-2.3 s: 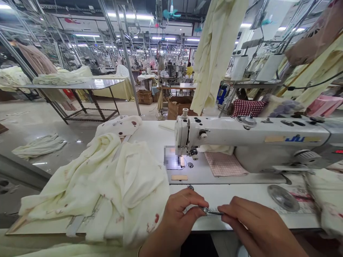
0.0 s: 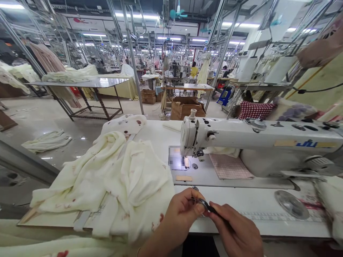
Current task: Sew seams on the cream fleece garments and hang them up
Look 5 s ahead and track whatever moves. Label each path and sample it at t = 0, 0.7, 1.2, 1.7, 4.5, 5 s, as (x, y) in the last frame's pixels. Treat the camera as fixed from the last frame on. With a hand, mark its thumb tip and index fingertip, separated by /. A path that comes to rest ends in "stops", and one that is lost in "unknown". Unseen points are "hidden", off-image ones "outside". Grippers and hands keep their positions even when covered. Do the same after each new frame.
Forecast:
thread snips with red handles: (214, 211) (239, 207) (280, 210) (301, 152) stops
empty metal bobbin: (200, 202) (202, 204) (210, 194) (215, 187) stops
metal bobbin case: (195, 188) (195, 188) hidden hidden hidden (180, 196)
bobbin of white thread: (257, 124) (257, 124) (257, 124) (257, 124) hidden (185, 197)
left hand: (206, 204)/(205, 205) (199, 205)/(202, 202) (211, 189)/(216, 192) (197, 192)/(200, 191) unknown
right hand: (214, 214)/(209, 204) (219, 207)/(222, 192) (255, 207)/(253, 198) (275, 170)/(266, 161) unknown

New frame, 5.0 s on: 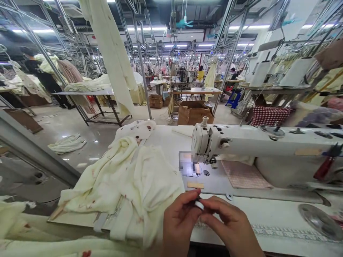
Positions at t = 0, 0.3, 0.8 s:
left hand: (198, 208)/(197, 196) (197, 214)/(195, 202) (196, 214)/(197, 208)
right hand: (200, 214)/(198, 206) (204, 213)/(200, 211) (207, 212)/(206, 215)

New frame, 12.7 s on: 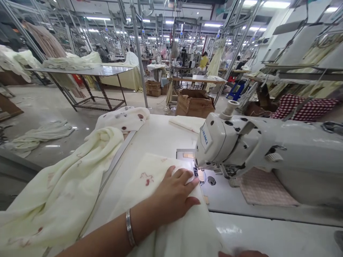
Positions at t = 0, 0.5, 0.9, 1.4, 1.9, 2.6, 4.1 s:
cream fleece garment: (166, 211) (165, 212) (161, 222) (159, 208) (158, 199) (156, 199) (154, 186)
left hand: (199, 199)/(201, 180) (199, 196)/(200, 181) (205, 239)/(201, 205) (199, 224)/(197, 190) (194, 212)/(194, 182) (202, 231)/(202, 231) (197, 219)/(197, 217)

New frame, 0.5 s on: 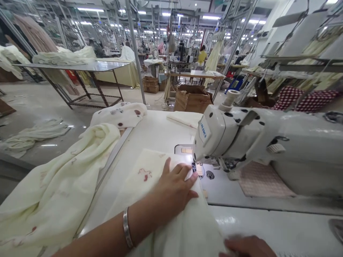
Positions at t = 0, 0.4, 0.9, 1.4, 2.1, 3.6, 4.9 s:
cream fleece garment: (163, 207) (160, 217) (157, 203) (156, 194) (154, 194) (152, 181) (146, 168)
left hand: (198, 190)/(198, 175) (204, 231)/(200, 198) (198, 217)/(195, 184) (193, 205)/(193, 177) (201, 224)/(201, 224) (196, 213)/(196, 211) (186, 173)/(184, 174)

